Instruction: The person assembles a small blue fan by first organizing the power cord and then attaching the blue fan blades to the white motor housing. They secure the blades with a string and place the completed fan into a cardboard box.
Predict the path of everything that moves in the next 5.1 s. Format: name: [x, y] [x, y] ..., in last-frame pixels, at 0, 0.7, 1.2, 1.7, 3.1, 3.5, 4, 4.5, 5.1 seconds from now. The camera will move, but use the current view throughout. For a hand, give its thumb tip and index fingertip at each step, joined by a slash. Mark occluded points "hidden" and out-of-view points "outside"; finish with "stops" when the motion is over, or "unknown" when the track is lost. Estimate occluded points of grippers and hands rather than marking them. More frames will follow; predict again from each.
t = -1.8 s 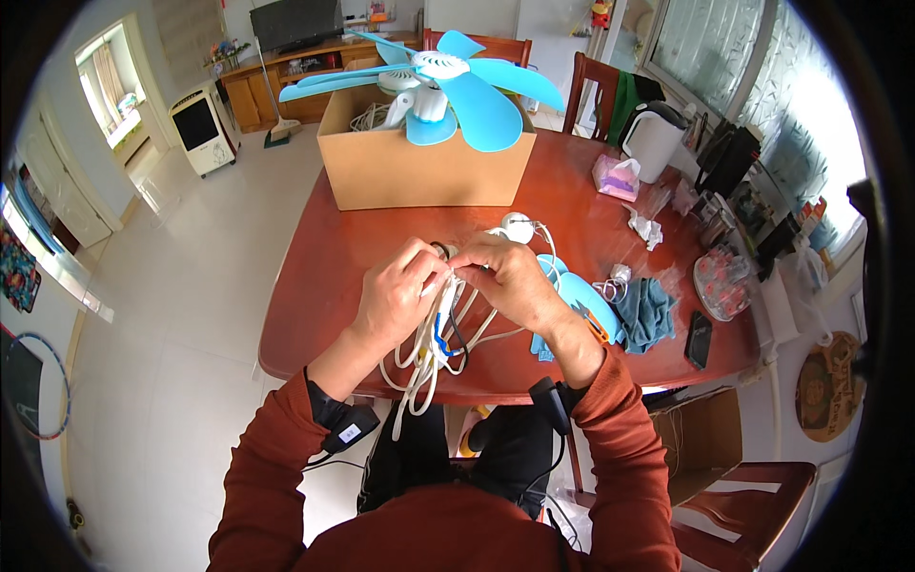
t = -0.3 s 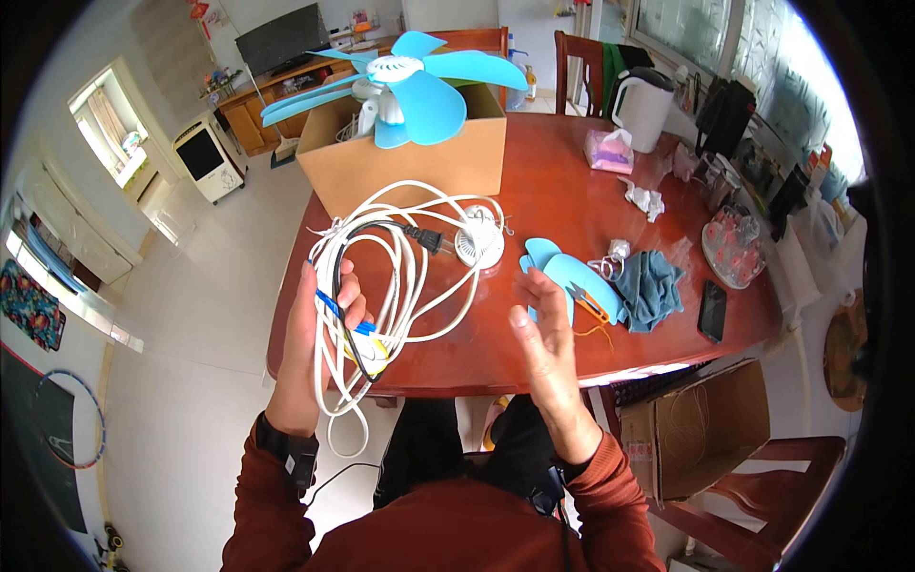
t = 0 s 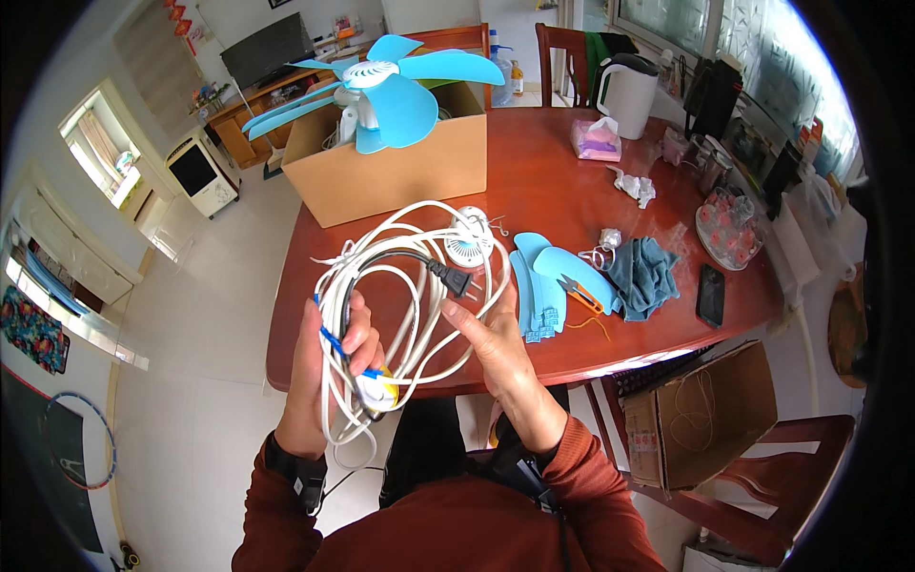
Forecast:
coiled white power cord: [393, 307] [408, 318] [404, 326] [407, 312] [356, 243] [380, 236] [413, 256] [428, 283] [423, 273]
white fan motor housing: [467, 240] [467, 240] [467, 240] [467, 240] [446, 249] [444, 258] [436, 315] [427, 334] [442, 322]
left hand: [304, 296]/[356, 304] [344, 291]/[383, 299] [361, 306]/[368, 291] [350, 282]/[343, 261] [368, 264]/[370, 266] [396, 245]/[393, 253] [413, 259]/[416, 264] [433, 309]/[414, 298] [414, 291]/[407, 288]
right hand: [448, 305]/[487, 258] [444, 327]/[411, 306] [471, 289]/[455, 296] [470, 273]/[455, 291] [437, 271]/[467, 224] [437, 281]/[460, 233] [426, 324]/[432, 279] [420, 335]/[426, 293] [601, 256]/[605, 250]

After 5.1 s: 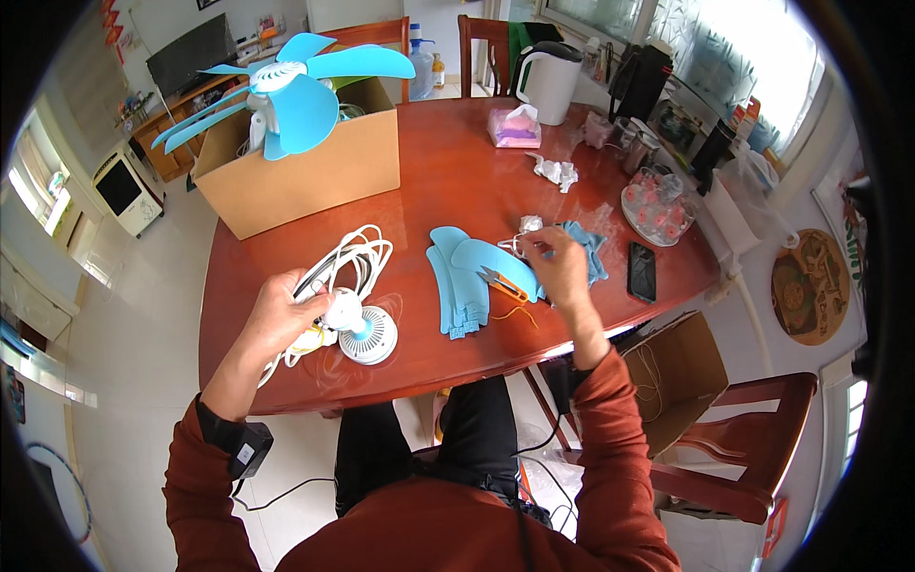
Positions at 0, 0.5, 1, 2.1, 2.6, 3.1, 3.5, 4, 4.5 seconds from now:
white string: [513, 245] [513, 245] [496, 201] [389, 265] [398, 278] [400, 273] [391, 278] [376, 287] [342, 294]
orange thread snips: [505, 285] [505, 285] [505, 285] [505, 285] [506, 283] [499, 286] [452, 280] [398, 284] [475, 266]
left hand: [330, 298]/[324, 295] [329, 298]/[322, 297] [329, 300]/[327, 295] [349, 287]/[342, 288] [333, 291]/[331, 291] stops
right hand: [522, 244]/[525, 237] [549, 244]/[552, 240] [503, 186]/[503, 197] [375, 278]/[374, 293] [520, 276]/[523, 266] [499, 288]/[511, 277] [456, 284]/[458, 275] [405, 291]/[410, 280] [469, 260]/[475, 254]

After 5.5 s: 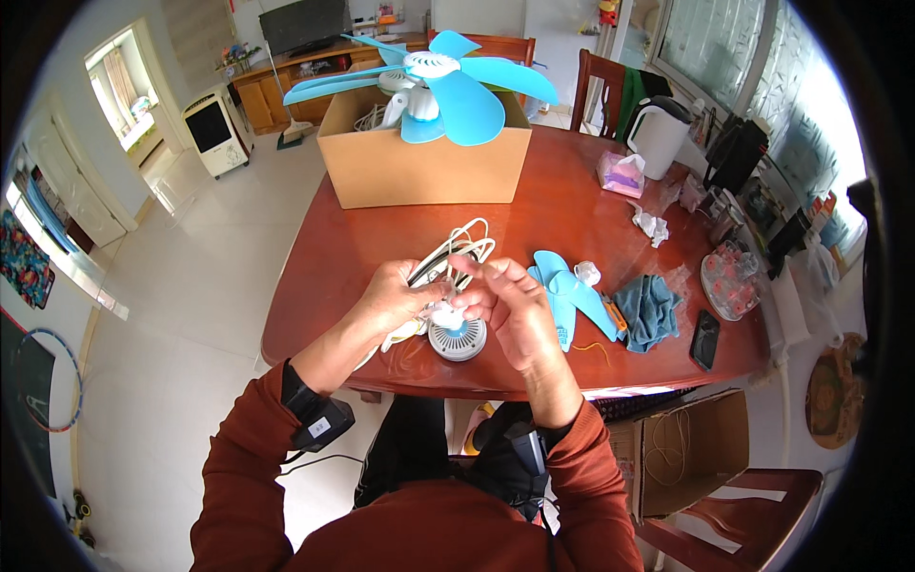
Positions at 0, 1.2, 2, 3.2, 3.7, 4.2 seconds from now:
coiled white power cord: [440, 265] [430, 280] [432, 284] [430, 296] stops
white string: [450, 279] [501, 270] [481, 288] [470, 285] [468, 246] [455, 247]
left hand: [451, 285]/[445, 286] [447, 282]/[452, 273] [448, 286]/[461, 279] [445, 281]/[442, 288] [432, 261]/[425, 267] [422, 231]/[427, 223]
right hand: [488, 274]/[481, 272] [512, 284]/[517, 282] [496, 293]/[501, 290] [479, 288]/[482, 286] [496, 267]/[499, 265] [484, 251]/[488, 249]

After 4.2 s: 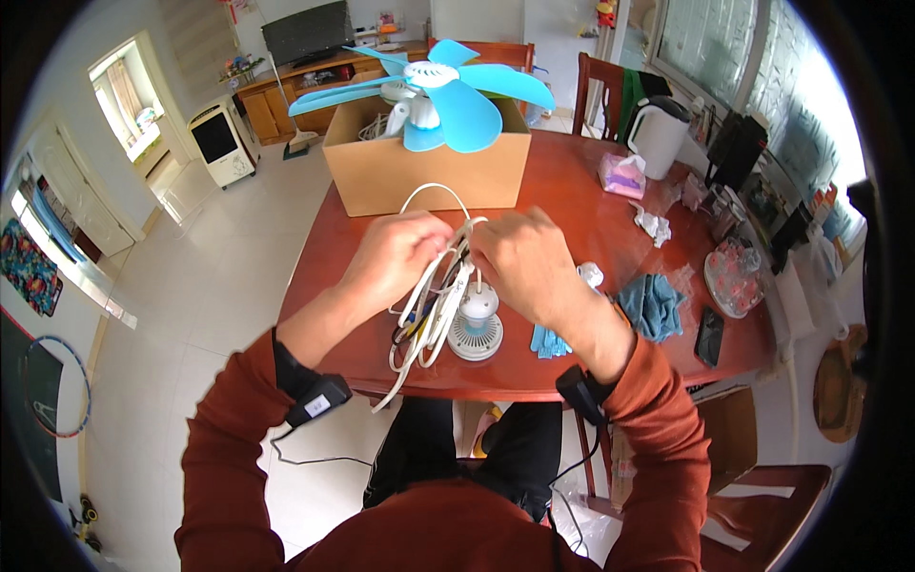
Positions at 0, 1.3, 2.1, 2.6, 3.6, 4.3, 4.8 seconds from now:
coiled white power cord: [433, 297] [431, 277] [427, 275] [438, 274] [452, 277] stops
white string: [457, 250] [484, 307] [496, 283] [460, 288] [488, 294] [486, 305] [483, 313]
left hand: [426, 236]/[430, 228] [439, 288]/[436, 275] [440, 286]/[438, 279] [455, 282]/[451, 275] [472, 282]/[468, 271] stops
right hand: [486, 253]/[490, 251] [512, 306]/[499, 300] [503, 294]/[489, 287] [472, 304]/[468, 288] [509, 311]/[508, 296] [496, 319]/[509, 326] [495, 328]/[507, 335]

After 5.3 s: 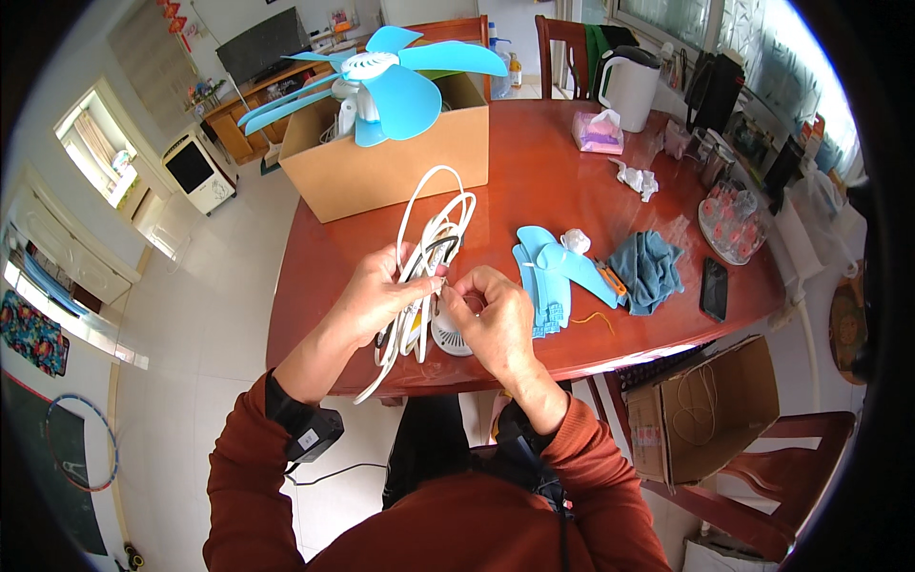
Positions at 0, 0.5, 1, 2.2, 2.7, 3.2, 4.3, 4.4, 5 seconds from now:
coiled white power cord: [422, 272] [426, 266] [426, 265] [419, 297] [414, 307] [405, 305] [435, 313] [436, 313] [439, 327]
white string: [440, 287] [445, 284] [449, 286] [447, 254] [429, 242] [420, 237] [452, 242] [452, 243] [462, 269]
left hand: [436, 278]/[435, 261] [436, 282]/[436, 270] [437, 281]/[437, 279] [409, 267]/[416, 267] [404, 257]/[408, 251] [407, 231]/[405, 244] [447, 255]/[449, 257] [446, 255]/[449, 258] [456, 265]/[453, 265]
right hand: [448, 292]/[461, 300] [451, 293]/[462, 299] [451, 295]/[463, 301] [469, 275]/[479, 271] [452, 262]/[446, 248] [446, 260]/[438, 250] [467, 234]/[455, 215] [466, 239]/[454, 221] [469, 276]/[475, 271]

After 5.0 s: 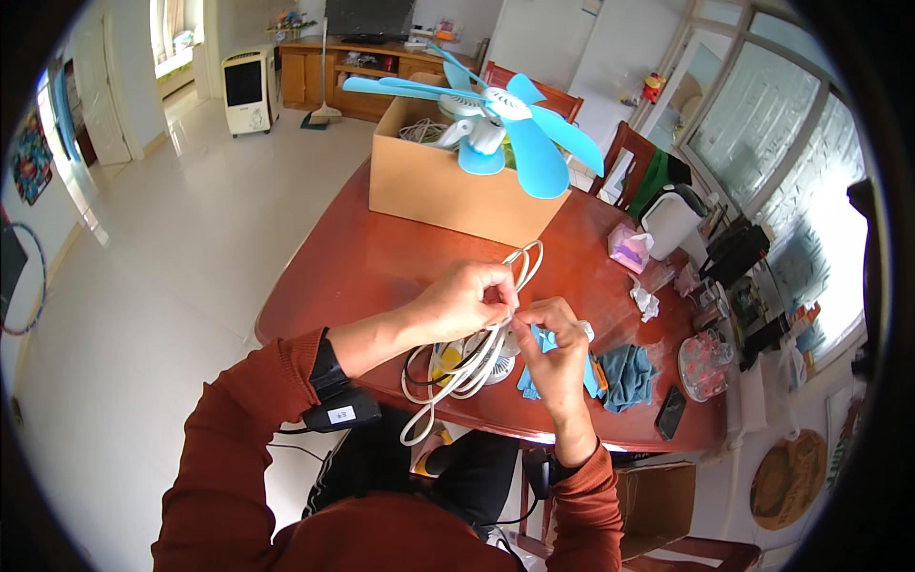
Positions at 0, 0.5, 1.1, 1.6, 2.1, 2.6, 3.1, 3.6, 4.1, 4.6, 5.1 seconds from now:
white string: [510, 317] [526, 298] [507, 306] [514, 309] [518, 302] [509, 317] [506, 298] stops
left hand: [505, 312]/[505, 311] [518, 305]/[520, 298] [483, 302]/[478, 299] [499, 288]/[499, 307] [510, 308]/[507, 309] [504, 309]/[499, 307] [501, 300]/[510, 293] [500, 297]/[496, 295] [493, 289]/[500, 289] [497, 293]/[492, 293] [496, 295]/[494, 297]
right hand: [514, 326]/[522, 324] [527, 303]/[521, 292] [542, 313]/[539, 308] [540, 318]/[537, 313] [532, 309]/[534, 294] [506, 337]/[509, 329] [512, 299]/[505, 295] [511, 307]/[510, 298] [504, 302]/[501, 294] [505, 303]/[502, 293] [511, 305]/[517, 295]

